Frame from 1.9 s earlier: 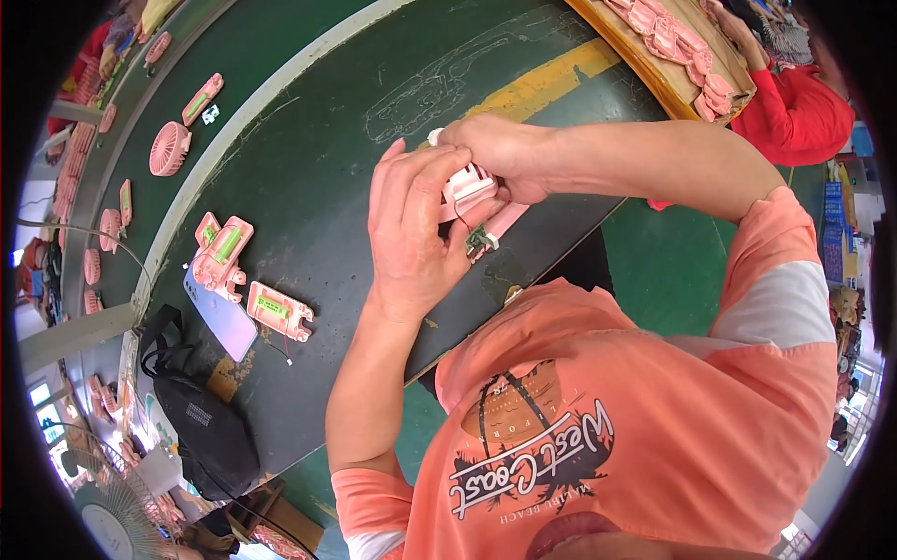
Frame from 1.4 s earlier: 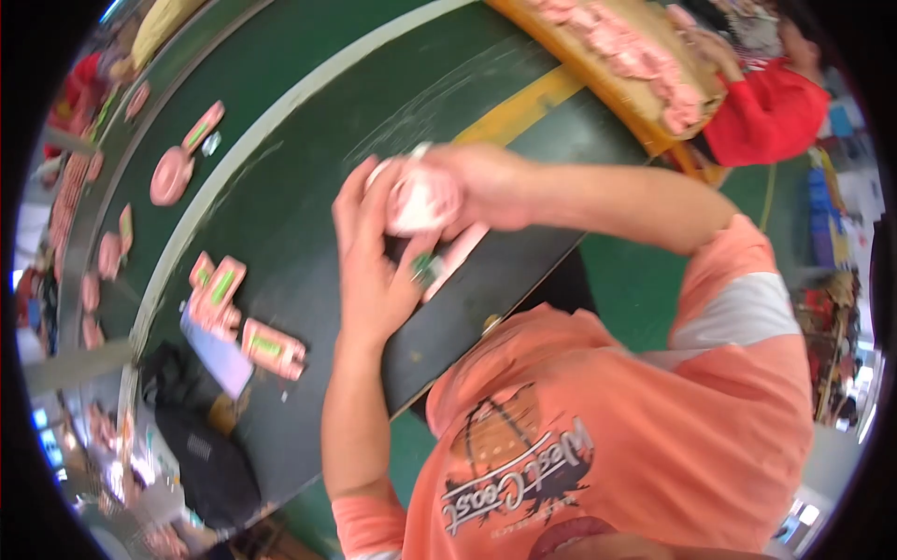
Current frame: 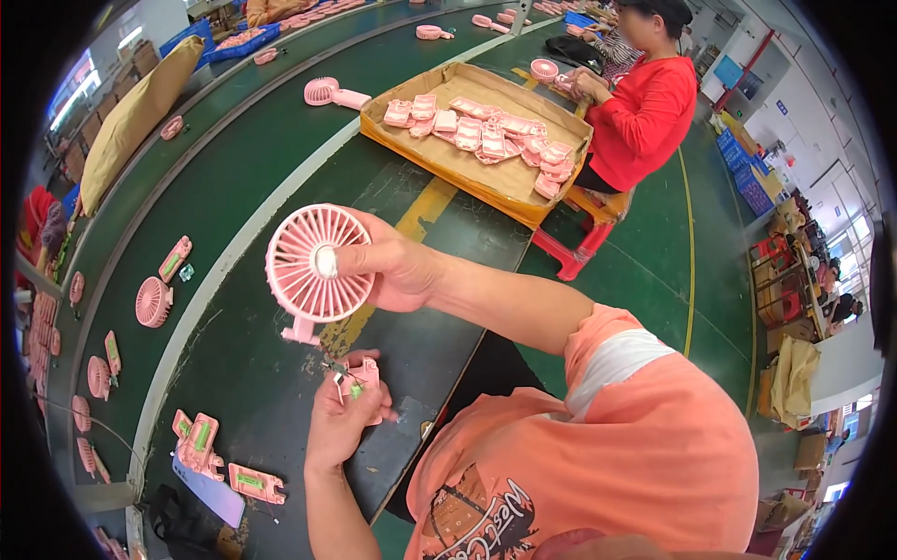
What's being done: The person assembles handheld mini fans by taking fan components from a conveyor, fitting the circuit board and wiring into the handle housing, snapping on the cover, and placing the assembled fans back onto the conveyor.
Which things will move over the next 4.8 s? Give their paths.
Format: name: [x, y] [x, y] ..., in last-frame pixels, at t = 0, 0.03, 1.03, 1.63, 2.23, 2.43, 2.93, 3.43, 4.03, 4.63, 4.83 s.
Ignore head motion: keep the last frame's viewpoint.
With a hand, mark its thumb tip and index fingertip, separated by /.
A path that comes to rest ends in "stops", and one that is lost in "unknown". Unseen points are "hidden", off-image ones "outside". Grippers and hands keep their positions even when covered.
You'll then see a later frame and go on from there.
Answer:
pink round fan head: [320, 262] [323, 259] [359, 281] [327, 312] stops
pink handle housing with green battery: [366, 388] [363, 388] [356, 369] [354, 379] [362, 383] [374, 372] [378, 373] stops
left hand: [373, 383]/[371, 360] [370, 380]/[370, 359] [370, 364]/[369, 342] [346, 352]/[367, 352] [367, 365]/[374, 346] [372, 356]/[373, 336] [371, 358]/[383, 343] [372, 360]/[388, 349] [377, 361]/[386, 356] [362, 353]/[382, 348] [364, 354]/[383, 349]
right hand: [323, 259]/[299, 227] [327, 253]/[300, 225] [358, 291]/[337, 221] [379, 313]/[349, 293] [393, 350]/[401, 360] [384, 347]/[394, 360] [395, 344]/[393, 352] [392, 340]/[392, 351] [388, 343]/[387, 352] [379, 348]/[386, 352] [379, 351]/[385, 356]

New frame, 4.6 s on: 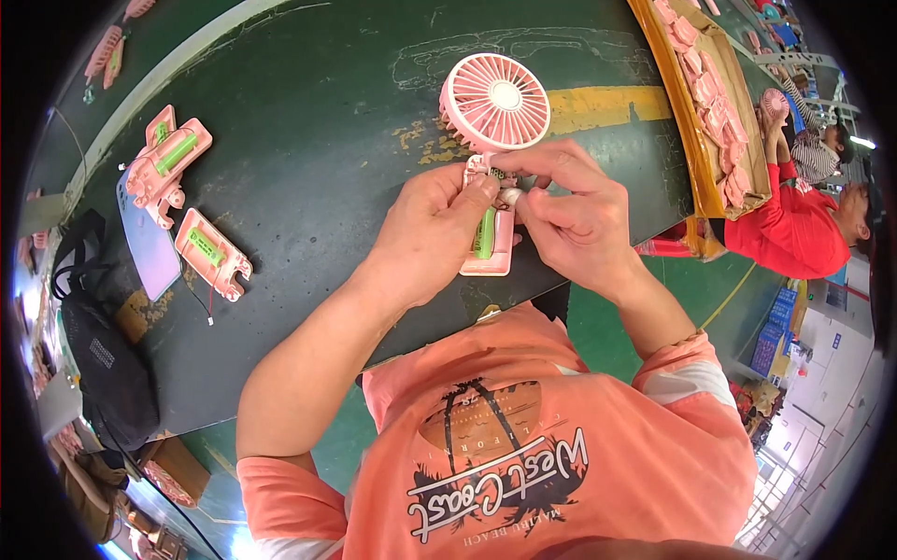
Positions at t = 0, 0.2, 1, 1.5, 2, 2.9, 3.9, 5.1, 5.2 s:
pink round fan head: [495, 102] [494, 103] [488, 98] [483, 96] [493, 101] [548, 105] [559, 139] [487, 97] [486, 99]
pink handle housing with green battery: [488, 220] [488, 221] [480, 216] [479, 211] [482, 212] [499, 186] [491, 243] [465, 212] [465, 211]
left hand: [490, 178]/[513, 191] [490, 180]/[511, 192] [480, 168]/[507, 183] [476, 164]/[504, 181] [487, 168]/[510, 173] [508, 183]/[513, 170] [515, 207]/[529, 211] [471, 156]/[498, 172] [471, 155]/[500, 172]
right hand: [518, 190]/[524, 202] [510, 193]/[515, 205] [528, 193]/[529, 188] [530, 215]/[533, 218] [518, 101]/[523, 81] [587, 90]/[536, 77] [560, 138]/[542, 118] [538, 202]/[530, 214] [538, 206]/[528, 214]

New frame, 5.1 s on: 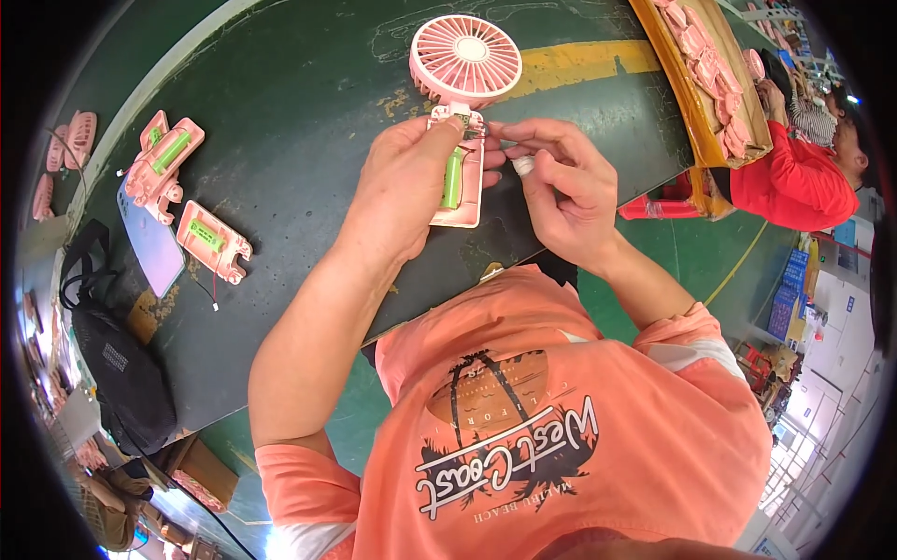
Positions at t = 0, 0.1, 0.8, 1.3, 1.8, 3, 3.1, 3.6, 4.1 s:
pink round fan head: [465, 59] [463, 60] [461, 59] [419, 74] [419, 77] [461, 50] [465, 51] [472, 53] [474, 56]
pink handle housing with green battery: [457, 172] [456, 171] [452, 171] [431, 180] [443, 164] [479, 154] [484, 157] [483, 154] [492, 160]
pink handle cover: hidden hidden hidden hidden hidden [549, 125] [528, 139] [497, 146] [493, 151]
left hand: [456, 116]/[486, 131] [456, 115]/[488, 130] [454, 120]/[477, 139] [447, 122]/[470, 134] [443, 116]/[471, 119] [451, 100]/[489, 109] [455, 105]/[494, 108] [481, 126]/[505, 122] [489, 140]/[501, 137]
right hand: [529, 156]/[522, 167] [529, 159]/[520, 166] [484, 198]/[486, 189] [501, 185]/[504, 175] [690, 79]/[692, 86] [557, 163]/[567, 149] [533, 180]/[544, 163] [482, 181]/[497, 172] [476, 188]/[488, 173]

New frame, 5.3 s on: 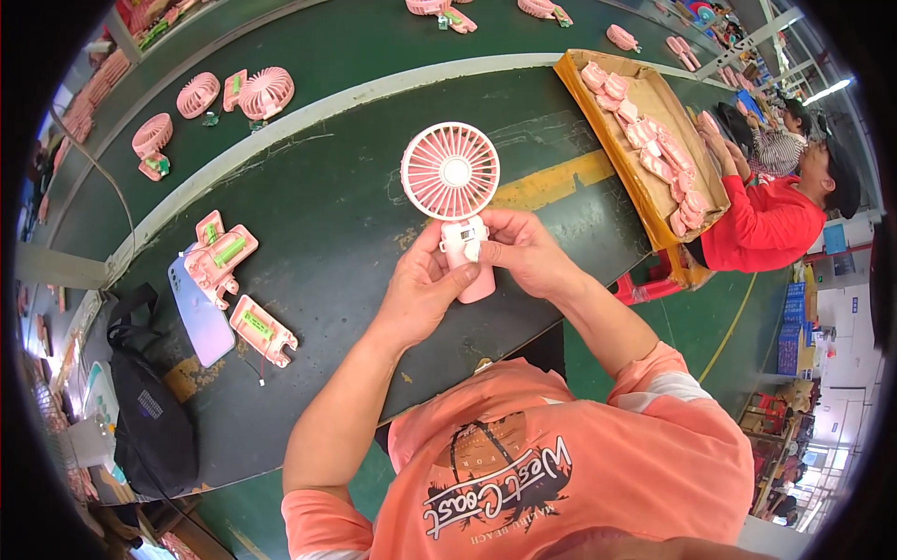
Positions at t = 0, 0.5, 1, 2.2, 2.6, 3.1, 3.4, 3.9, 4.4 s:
pink round fan head: [450, 171] [389, 14] outside stops
pink handle housing with green battery: [467, 262] [422, 45] [439, 11] stops
pink handle cover: [467, 259] [421, 43] [439, 11] stops
pink round fan head with wired circuit board: hidden outside outside hidden outside [262, 236] [255, 248] stops
pink round fan head with wired circuit board: [266, 92] [266, 92] [266, 92] [266, 92] [266, 92] [266, 92] [266, 92] [266, 92] [333, 109]
left hand: [475, 268]/[466, 217] [463, 252]/[474, 218] [461, 263]/[482, 239] [453, 262]/[474, 251] [457, 262]/[475, 251] [459, 258]/[482, 241] unknown
right hand: [471, 251]/[451, 230] [411, 70]/[410, 55] [413, 27]/[419, 32] outside outside [290, 233]/[280, 215] outside [405, 35]/[415, 15] [346, 136]/[341, 103]

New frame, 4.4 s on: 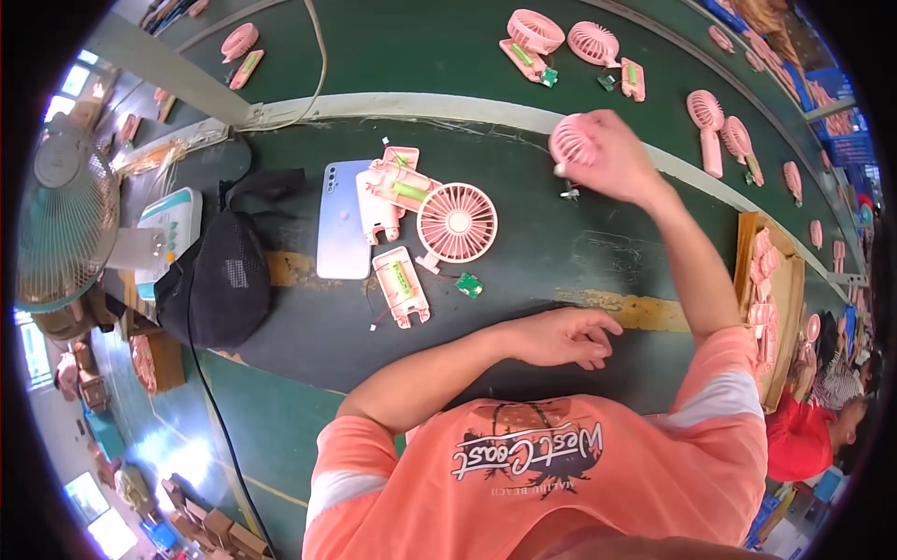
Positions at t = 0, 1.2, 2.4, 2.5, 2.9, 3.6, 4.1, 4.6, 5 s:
pink round fan head with wired circuit board: [576, 143] [516, 254] [516, 254] [516, 254] [516, 254] [531, 288] [592, 342] [589, 348] [574, 346]
pink handle housing with green battery: [405, 189] [405, 189] [501, 176] [553, 205] [615, 342] [609, 356] [595, 401] [579, 410] [582, 409]
left hand: [595, 351]/[615, 334] [600, 301]/[572, 245] [585, 332]/[590, 328] [582, 348]/[596, 332] [526, 357]/[538, 352] [529, 340]/[546, 335] [568, 371]/[584, 347] [569, 363]/[567, 362] [561, 347]/[569, 329]
right hand: [564, 165]/[573, 129] [587, 165]/[580, 165] [498, 131]/[483, 134] [562, 177]/[546, 169] [621, 324]/[615, 326] [619, 354]/[611, 366] [590, 369]/[582, 385] [571, 384]/[570, 396] [582, 380]/[582, 392]

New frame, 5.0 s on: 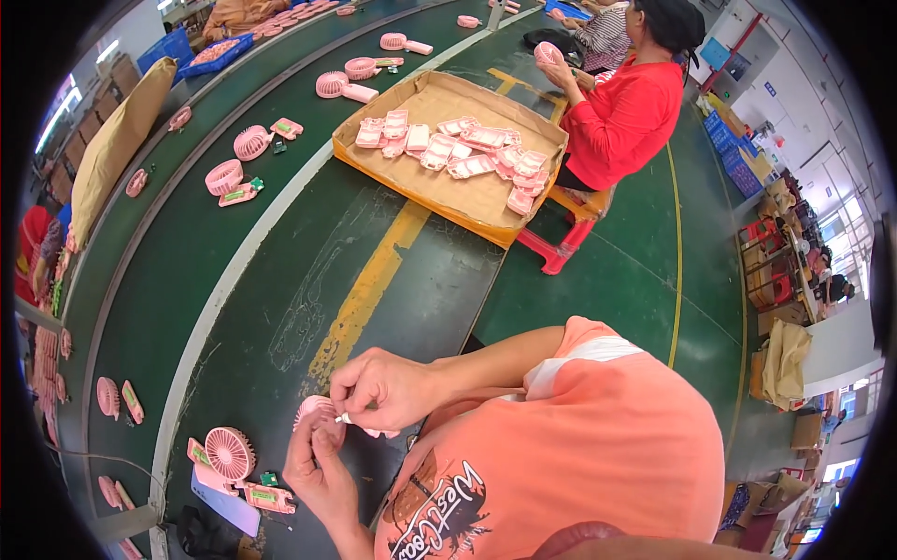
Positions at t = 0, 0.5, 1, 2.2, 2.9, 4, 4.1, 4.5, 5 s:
pink round fan head with wired circuit board: [317, 417] [313, 419] [294, 425] [297, 441] [297, 453] hidden hidden hidden hidden
pink handle housing with green battery: [381, 428] [374, 422] [401, 386] [391, 396] [396, 409] hidden hidden hidden hidden
pink handle housing with green battery and loose wire: [269, 497] [269, 497] [269, 497] [269, 497] [269, 497] [287, 469] [300, 473] [303, 465] [309, 452]
left hand: [316, 427]/[312, 410] [319, 443]/[309, 429] [331, 424]/[324, 397] [342, 435]/[339, 423] [340, 443]/[339, 434] [326, 481]/[299, 476] [325, 486]/[304, 479] [275, 478]/[255, 465] [274, 469]/[254, 466]
right hand: [354, 418]/[368, 420] [352, 418]/[363, 426] [356, 400]/[360, 408] [358, 414]/[372, 417] [353, 423]/[364, 429] [271, 454]/[272, 449] [279, 459]/[280, 453] [304, 419]/[308, 425] [318, 429]/[326, 431]

